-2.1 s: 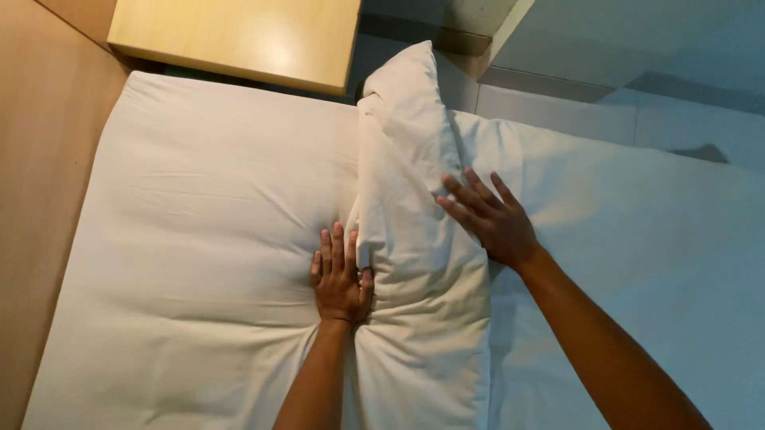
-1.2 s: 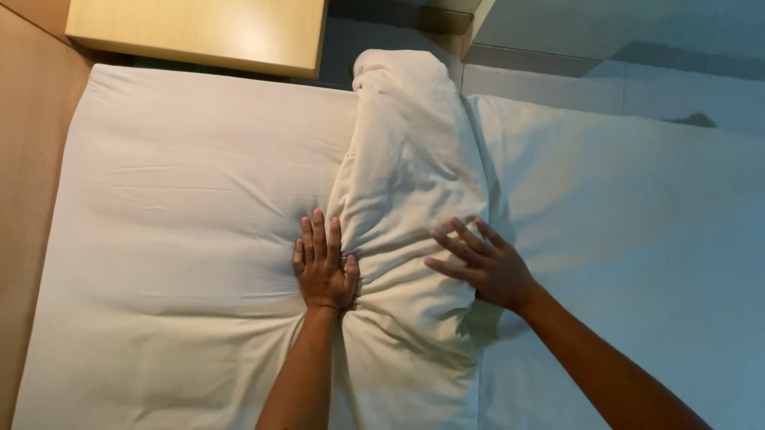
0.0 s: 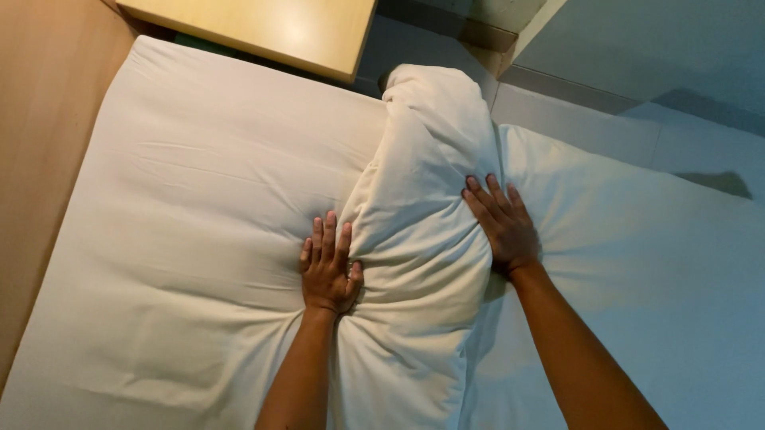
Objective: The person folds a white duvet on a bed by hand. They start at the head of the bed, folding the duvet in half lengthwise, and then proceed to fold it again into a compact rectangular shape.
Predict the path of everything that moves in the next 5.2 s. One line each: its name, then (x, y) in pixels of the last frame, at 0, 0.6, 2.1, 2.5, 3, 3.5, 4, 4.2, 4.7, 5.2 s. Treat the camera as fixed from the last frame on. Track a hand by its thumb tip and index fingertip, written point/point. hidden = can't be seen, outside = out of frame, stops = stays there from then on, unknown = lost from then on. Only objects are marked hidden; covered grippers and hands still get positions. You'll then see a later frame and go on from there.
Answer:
white duvet: (418, 257) (413, 284) (414, 359) (415, 361) (415, 352) (407, 353) (416, 345) (416, 359) (419, 359) (414, 352)
left hand: (355, 262)/(346, 222) (350, 290)/(344, 249) (393, 324)/(378, 285) (388, 326)/(375, 287) (383, 323)/(366, 286) (374, 329)/(353, 294) (378, 335)/(356, 296) (380, 336)/(360, 295) (379, 339)/(359, 300) (375, 325)/(351, 289)
right hand: (471, 220)/(466, 191) (471, 251)/(470, 223) (453, 333)/(438, 313) (450, 338)/(436, 318) (465, 328)/(440, 313) (399, 266)/(370, 256) (478, 292)/(460, 271) (472, 302)/(465, 267) (469, 269)/(450, 244) (462, 348)/(436, 334)

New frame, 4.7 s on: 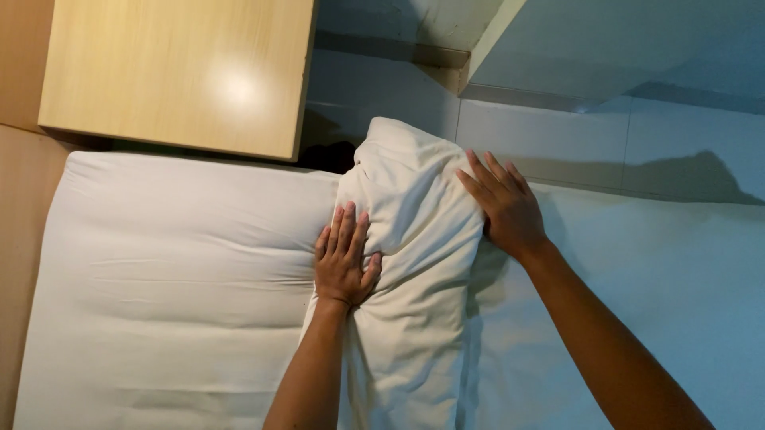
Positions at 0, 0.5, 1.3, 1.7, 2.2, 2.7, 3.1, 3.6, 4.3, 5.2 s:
white duvet: (411, 275) (407, 267) (388, 277) (397, 285) (400, 279) (407, 265) (410, 251) (409, 250) (399, 253) (396, 271)
left hand: (375, 253)/(363, 211) (374, 239)/(357, 198) (336, 219)/(332, 187) (373, 237)/(368, 200) (374, 212)/(358, 176) (365, 221)/(353, 185) (364, 219)/(352, 182) (362, 224)/(350, 188) (355, 226)/(344, 188) (356, 233)/(349, 194)
right hand: (473, 200)/(459, 170) (454, 270)/(431, 254) (440, 258)/(433, 230) (449, 271)/(443, 244) (446, 274)/(435, 251) (460, 275)/(442, 251) (458, 206)/(439, 167) (437, 168)/(418, 147) (444, 223)/(421, 200) (435, 248)/(422, 222)

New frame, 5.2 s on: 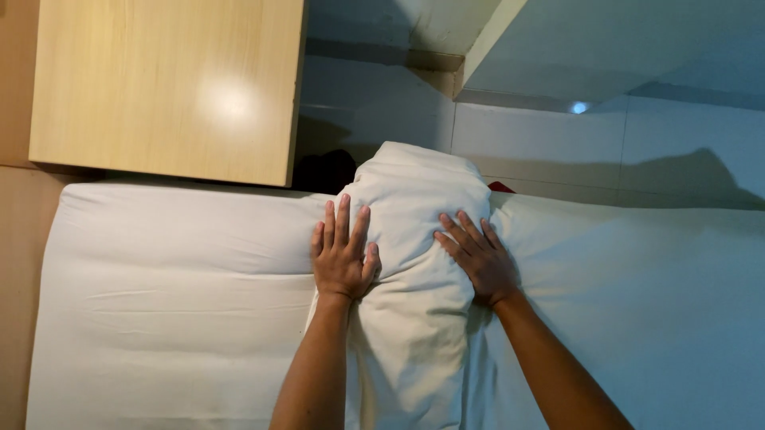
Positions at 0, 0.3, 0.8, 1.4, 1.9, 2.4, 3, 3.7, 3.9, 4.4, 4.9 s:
white duvet: (412, 284) (414, 283) (411, 280) (416, 274) (415, 286) (436, 288) (422, 254) (420, 241) (425, 246) (448, 239) (466, 212)
left hand: (372, 245)/(365, 205) (372, 249)/(365, 210) (371, 252)/(363, 213) (374, 252)/(366, 213) (374, 250)/(365, 212) (378, 235)/(360, 201) (341, 161)/(346, 126) (334, 225)/(384, 205) (343, 218)/(378, 204) (365, 208)/(396, 195) (379, 157)/(422, 154)
right hand: (451, 260)/(438, 234) (456, 255)/(439, 235) (453, 256)/(437, 235) (449, 266)/(438, 238) (454, 256)/(439, 235) (462, 281)/(440, 259) (477, 225)/(462, 201) (480, 220)/(476, 189) (488, 212)/(478, 181) (529, 216)/(499, 212) (543, 214)/(536, 185)

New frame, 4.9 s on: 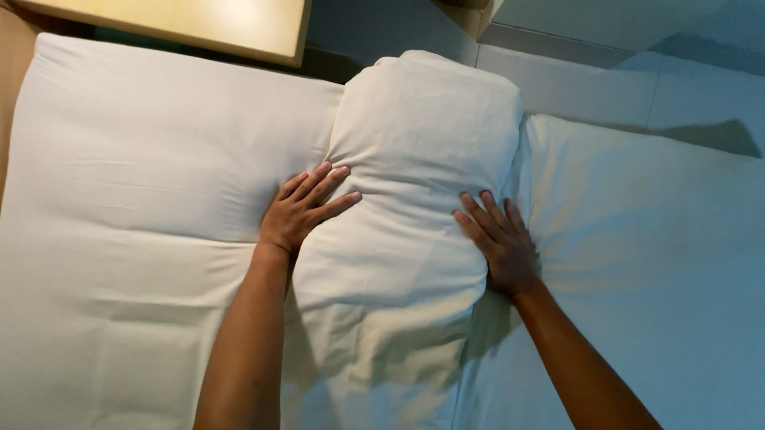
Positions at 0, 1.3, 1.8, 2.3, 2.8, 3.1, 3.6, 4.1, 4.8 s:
white duvet: (400, 241) (419, 111) (417, 69) (435, 64) (453, 55) (440, 43) (448, 32) (435, 40) (448, 38)
left hand: (321, 194)/(358, 189) (321, 94)/(351, 65) (328, 41)/(352, 14) outside (377, 30)/(408, 20) (357, 21)/(391, 5) (358, 11)/outside (344, 28)/outside (360, 50)/(390, 36)
right hand: (471, 240)/(459, 213) (486, 87)/(449, 99) (503, 79)/(462, 73) (494, 90)/(471, 73) (503, 84)/(492, 58) (480, 65)/(481, 28) (520, 55)/(485, 33) (503, 55)/(485, 28) (492, 82)/(494, 50)

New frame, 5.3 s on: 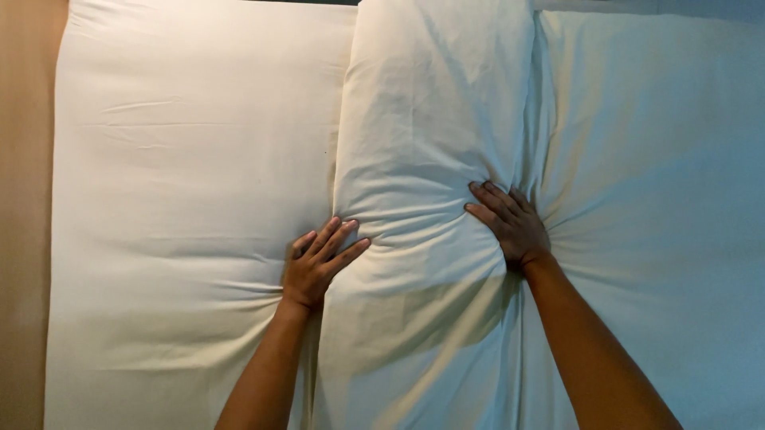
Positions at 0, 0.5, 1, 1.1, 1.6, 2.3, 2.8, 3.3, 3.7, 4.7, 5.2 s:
white duvet: (422, 217) (414, 223) (414, 234) (409, 240) (403, 254) (403, 255) (409, 231) (417, 204) (426, 193) (442, 149) (421, 170)
left hand: (340, 256)/(365, 237) (332, 254)/(356, 236) (329, 241)/(354, 224) (326, 238)/(351, 221) (319, 230)/(347, 219) (320, 218)/(349, 203) (327, 231)/(366, 223) (334, 216)/(363, 208) (346, 185)/(371, 178) (325, 182)/(367, 165) (327, 188)/(358, 170)
right hand: (476, 234)/(469, 205) (467, 227)/(459, 201) (469, 223)/(460, 194) (478, 209)/(463, 188) (496, 278)/(450, 261) (475, 300)/(455, 277) (461, 267)/(462, 235) (457, 242)/(464, 204) (490, 265)/(462, 233) (458, 234)/(473, 188) (464, 241)/(463, 188)

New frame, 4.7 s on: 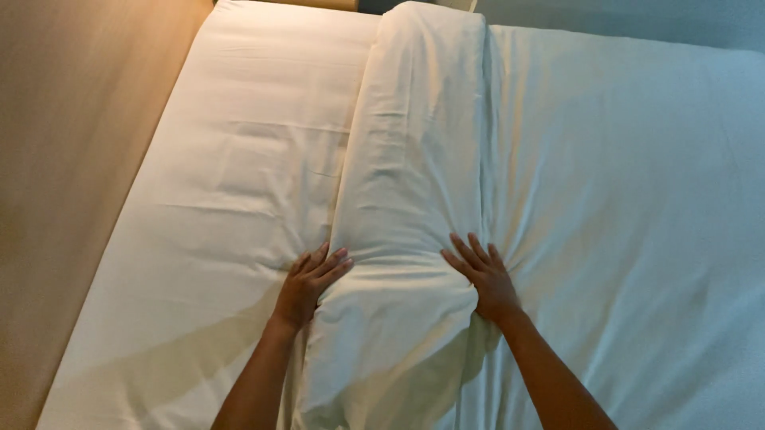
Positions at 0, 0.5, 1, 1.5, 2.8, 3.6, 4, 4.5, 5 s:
white duvet: (406, 227) (396, 250) (394, 256) (392, 263) (387, 244) (386, 263) (383, 250) (381, 252) (388, 265)
left hand: (319, 286)/(349, 260) (321, 291)/(342, 268) (319, 310)/(343, 293) (315, 309)/(337, 290) (305, 306)/(329, 289) (322, 337)/(350, 311) (308, 335)/(339, 310) (311, 349)/(331, 320) (307, 336)/(333, 318)
right hand: (448, 292)/(443, 250) (456, 296)/(436, 252) (446, 334)/(435, 297) (439, 327)/(435, 290) (428, 331)/(427, 294) (449, 345)/(414, 307) (447, 335)/(422, 298) (456, 342)/(420, 316) (453, 337)/(426, 307)

